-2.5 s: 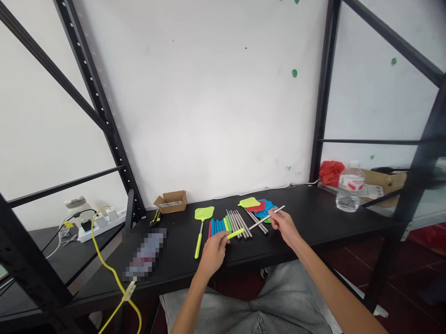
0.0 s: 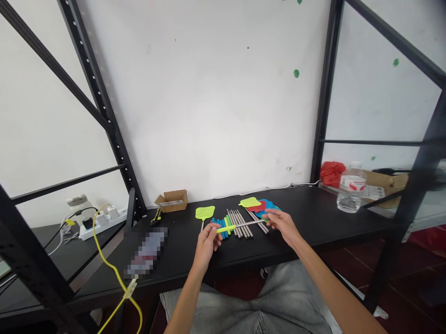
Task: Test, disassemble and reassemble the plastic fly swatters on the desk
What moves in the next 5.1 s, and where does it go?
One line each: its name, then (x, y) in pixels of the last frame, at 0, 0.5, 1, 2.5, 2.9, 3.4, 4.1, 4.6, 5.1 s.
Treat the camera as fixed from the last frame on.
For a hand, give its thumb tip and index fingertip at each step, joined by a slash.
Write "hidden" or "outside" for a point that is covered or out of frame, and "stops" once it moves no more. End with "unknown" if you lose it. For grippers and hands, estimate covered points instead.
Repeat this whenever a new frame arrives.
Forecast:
right hand: (268, 213)/(265, 211) (267, 216)/(265, 213) (266, 215)/(265, 214) (261, 220)/(260, 219) (261, 222)/(260, 221) (261, 220)/(262, 226) (260, 222)/(260, 223) (260, 222)/(262, 228) (260, 220)/(262, 229)

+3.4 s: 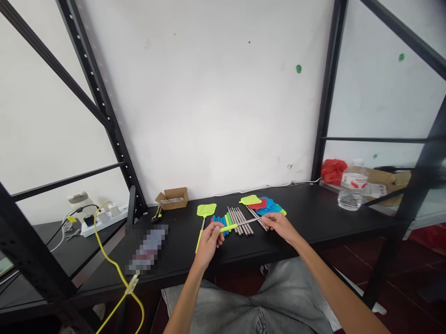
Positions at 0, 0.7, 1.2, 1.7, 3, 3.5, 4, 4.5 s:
right hand: (262, 218)/(263, 224) (261, 220)/(260, 220) (260, 219)/(262, 226) (261, 218)/(263, 226) (260, 221)/(261, 226) (263, 218)/(270, 230) (260, 222)/(258, 221) (262, 221)/(263, 229)

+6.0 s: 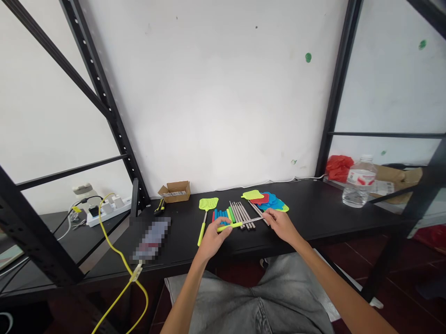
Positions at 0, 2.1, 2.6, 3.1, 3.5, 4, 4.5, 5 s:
lime green swatter handle: (230, 226) (218, 222) (218, 222) (222, 222) (222, 223) (223, 225) (224, 226) (223, 222)
silver metal rod: (255, 220) (237, 210) (238, 212) (244, 212) (245, 215) (246, 216) (246, 219) (244, 215)
lime green swatter head: (253, 195) (243, 195) (257, 188) (269, 206) (269, 209) (269, 210) (268, 211) (270, 208)
left hand: (231, 226)/(232, 224) (219, 221)/(223, 218) (219, 222)/(223, 220) (223, 221)/(226, 220) (225, 221)/(227, 222) (226, 223)/(226, 226) (227, 224)/(225, 229) (220, 218)/(224, 221)
right hand: (265, 213)/(268, 223) (245, 198)/(250, 195) (261, 189)/(264, 192) (271, 212)/(277, 213) (271, 219)/(273, 208) (270, 221)/(272, 209) (268, 223)/(271, 210) (279, 207)/(280, 198)

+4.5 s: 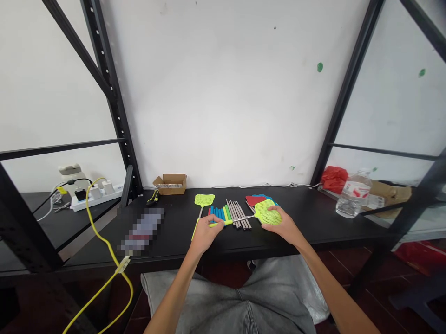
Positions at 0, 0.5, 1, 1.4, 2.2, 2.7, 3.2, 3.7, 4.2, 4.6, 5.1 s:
lime green swatter handle: (221, 224) (221, 219) (223, 221) (223, 222) (222, 219) (230, 224) (232, 225) (234, 223) (224, 215) (193, 199) (185, 208)
silver metal rod: (244, 218) (243, 214) (245, 215) (244, 216) (243, 217) (250, 223) (248, 225) (250, 222) (241, 213) (204, 188) (196, 199)
lime green swatter head: (267, 212) (269, 210) (270, 208) (267, 210) (269, 214) (278, 219) (276, 221) (276, 219) (268, 209) (221, 174) (209, 191)
left hand: (224, 222)/(221, 226) (219, 214)/(221, 218) (224, 221)/(227, 220) (227, 224)/(227, 222) (218, 214)/(221, 215) (228, 223)/(230, 226) (231, 225)/(230, 229) (232, 224)/(231, 228) (217, 211)/(220, 213) (185, 201)/(186, 199) (182, 207)/(182, 206)
right hand: (265, 224)/(268, 212) (278, 209)/(279, 201) (274, 211)/(271, 208) (272, 213)/(268, 211) (274, 213)/(267, 215) (275, 213)/(269, 213) (273, 216)/(266, 213) (275, 213)/(268, 211) (280, 208)/(275, 211) stops

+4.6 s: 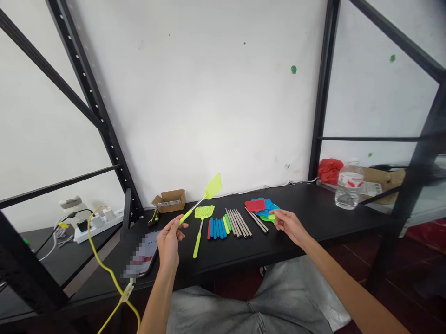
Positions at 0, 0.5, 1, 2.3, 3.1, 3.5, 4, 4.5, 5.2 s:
lime green swatter handle: (184, 218) (180, 226) (180, 231) hidden (190, 241) stops
silver metal rod: (198, 203) (193, 214) (190, 219) (191, 226) stops
lime green swatter head: (213, 186) (205, 204) (198, 210) (190, 214) stops
blue swatter handle: (212, 228) (212, 228) (212, 228) (212, 228) (213, 235) (213, 232) (221, 227) (226, 233) (228, 235)
silver metal rod: (259, 220) (259, 220) (259, 220) (256, 219) (259, 217) (269, 205) (289, 209) (275, 218) (260, 227)
left hand: (181, 219)/(183, 216) (181, 225)/(181, 223) (180, 231)/(180, 229) (209, 235)/(212, 229) (215, 238)/(217, 234) (211, 236)/(214, 226) (213, 234)/(219, 229) (218, 237)/(222, 234) (220, 239)/(226, 236)
right hand: (275, 211)/(270, 214) (275, 211)/(270, 215) (274, 211)/(270, 215) (264, 226)/(261, 222) (267, 219)/(266, 226) (275, 210)/(272, 215) (278, 211)/(276, 209) (270, 216)/(269, 217) (260, 226)/(252, 228)

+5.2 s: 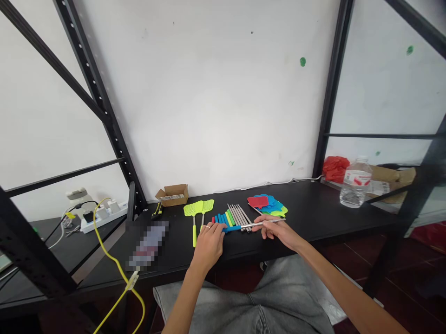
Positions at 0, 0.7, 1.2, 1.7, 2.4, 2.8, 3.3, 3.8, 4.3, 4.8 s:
silver metal rod: (263, 223) (256, 222) (250, 214) (249, 214) (250, 214) (250, 213) (251, 213) (253, 213) (251, 220) (250, 220)
blue swatter head: (270, 200) (270, 200) (268, 201) (272, 200) (278, 198) (301, 197) (280, 200) (283, 197) (279, 199) (277, 200)
left hand: (223, 233)/(229, 230) (223, 227)/(229, 227) (219, 223)/(224, 223) (217, 223)/(223, 224) (219, 223)/(224, 222) (219, 221)/(224, 222) (220, 221)/(224, 221) (223, 223)/(227, 223) (237, 233)/(239, 242) (235, 232)/(238, 241)
right hand: (263, 222)/(256, 223) (283, 208)/(284, 208) (269, 202)/(273, 201) unknown

